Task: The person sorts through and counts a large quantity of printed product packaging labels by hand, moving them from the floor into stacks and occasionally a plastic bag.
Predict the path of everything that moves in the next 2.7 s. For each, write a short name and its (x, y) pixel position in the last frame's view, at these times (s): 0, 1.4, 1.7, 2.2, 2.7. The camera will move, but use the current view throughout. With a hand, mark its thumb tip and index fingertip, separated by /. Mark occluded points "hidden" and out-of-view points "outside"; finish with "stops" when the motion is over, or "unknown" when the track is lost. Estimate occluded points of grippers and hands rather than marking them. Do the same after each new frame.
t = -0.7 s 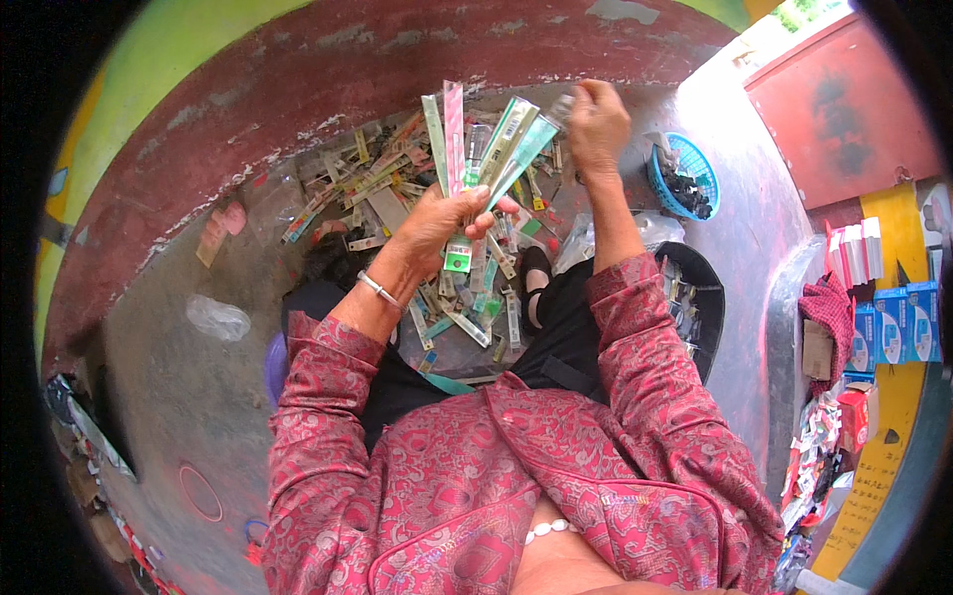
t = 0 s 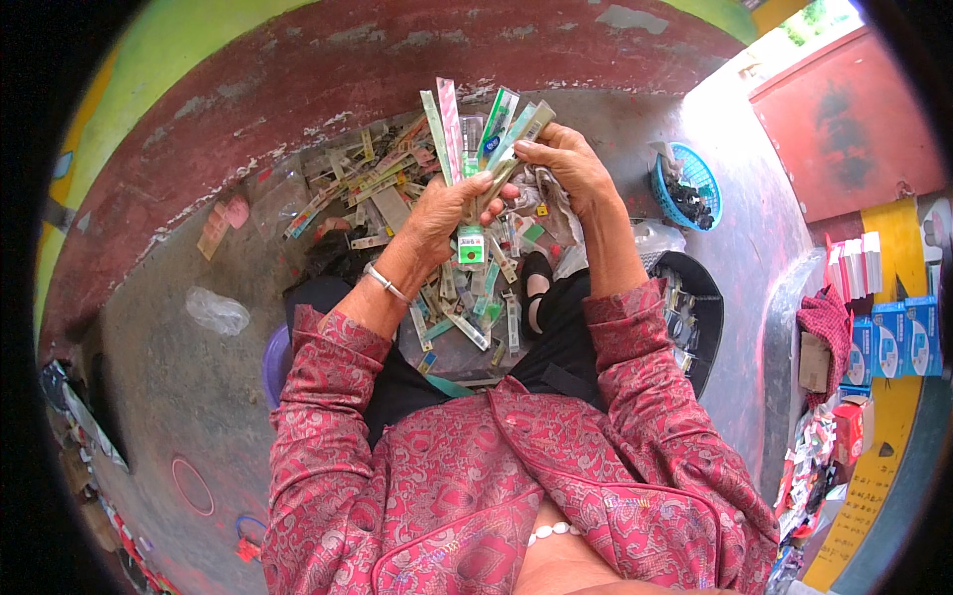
bunch of long printed packaging labels: (475, 156) (490, 175) (480, 180) (471, 187) (485, 177)
crumpled grey cloth: (552, 193) (554, 126) (563, 132) (496, 143) (563, 112)
left hand: (490, 172)/(506, 178) (499, 205)/(504, 203) (488, 198)/(496, 195) (500, 190)/(509, 183) (499, 199)/(508, 205)
right hand: (517, 144)/(512, 138) (572, 102)/(572, 96) (603, 95)/(578, 91) (520, 146)/(521, 105) (573, 121)/(589, 109)

